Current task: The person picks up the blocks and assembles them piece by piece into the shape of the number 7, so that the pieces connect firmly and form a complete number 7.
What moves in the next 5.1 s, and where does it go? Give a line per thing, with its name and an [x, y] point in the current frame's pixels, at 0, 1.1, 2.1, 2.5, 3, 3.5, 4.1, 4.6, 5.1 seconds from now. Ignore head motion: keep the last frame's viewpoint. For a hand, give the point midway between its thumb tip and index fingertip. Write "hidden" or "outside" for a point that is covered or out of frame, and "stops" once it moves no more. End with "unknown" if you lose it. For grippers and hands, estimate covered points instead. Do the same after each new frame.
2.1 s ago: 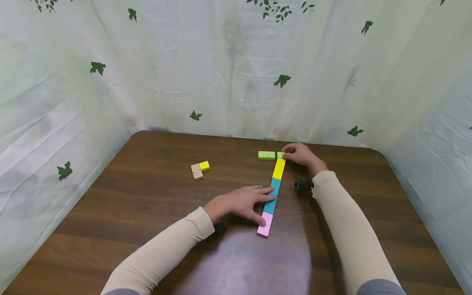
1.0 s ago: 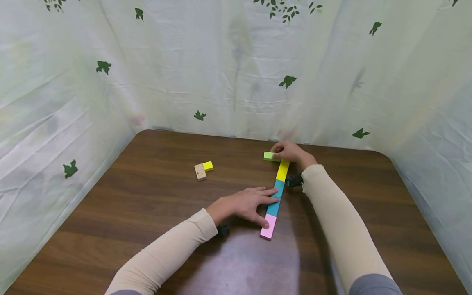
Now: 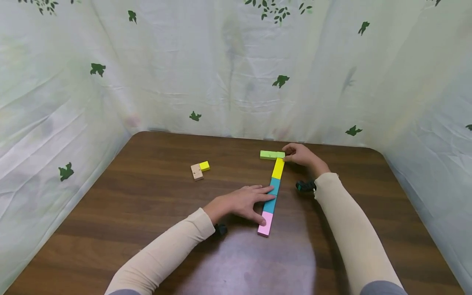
right hand: [276, 154] [271, 174] [273, 159] stops

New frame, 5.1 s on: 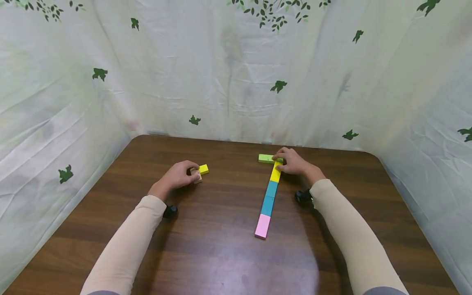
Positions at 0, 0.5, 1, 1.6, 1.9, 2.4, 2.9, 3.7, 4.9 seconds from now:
natural wood rectangular block: [196, 175] [195, 179] [196, 183] [210, 175] [226, 171] [237, 163] [245, 160] [250, 157] [253, 158]
left hand: [192, 171] [185, 178] [190, 182] [205, 176] [220, 171] [231, 162] [237, 160] [241, 157] [244, 156]

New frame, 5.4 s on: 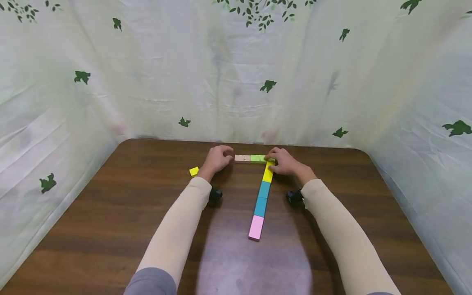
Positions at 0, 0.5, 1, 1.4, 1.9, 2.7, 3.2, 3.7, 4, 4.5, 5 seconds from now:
small yellow cube block: [194, 171] [194, 171] [194, 171] [194, 171] [194, 171] [197, 168] [210, 162] [211, 161] [216, 161] [224, 159] [229, 159]
left hand: [225, 153] [191, 158] [183, 164] [185, 168] [188, 171] [191, 169] [203, 162] [204, 160] [210, 161] [218, 159] [223, 158]

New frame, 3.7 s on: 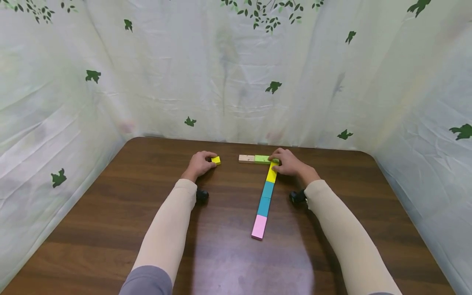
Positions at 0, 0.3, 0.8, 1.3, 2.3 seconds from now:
small yellow cube block: [216, 161] [221, 160] [229, 159] [234, 159] [235, 157]
left hand: [209, 160] [215, 160] [223, 159] [228, 157] [224, 152]

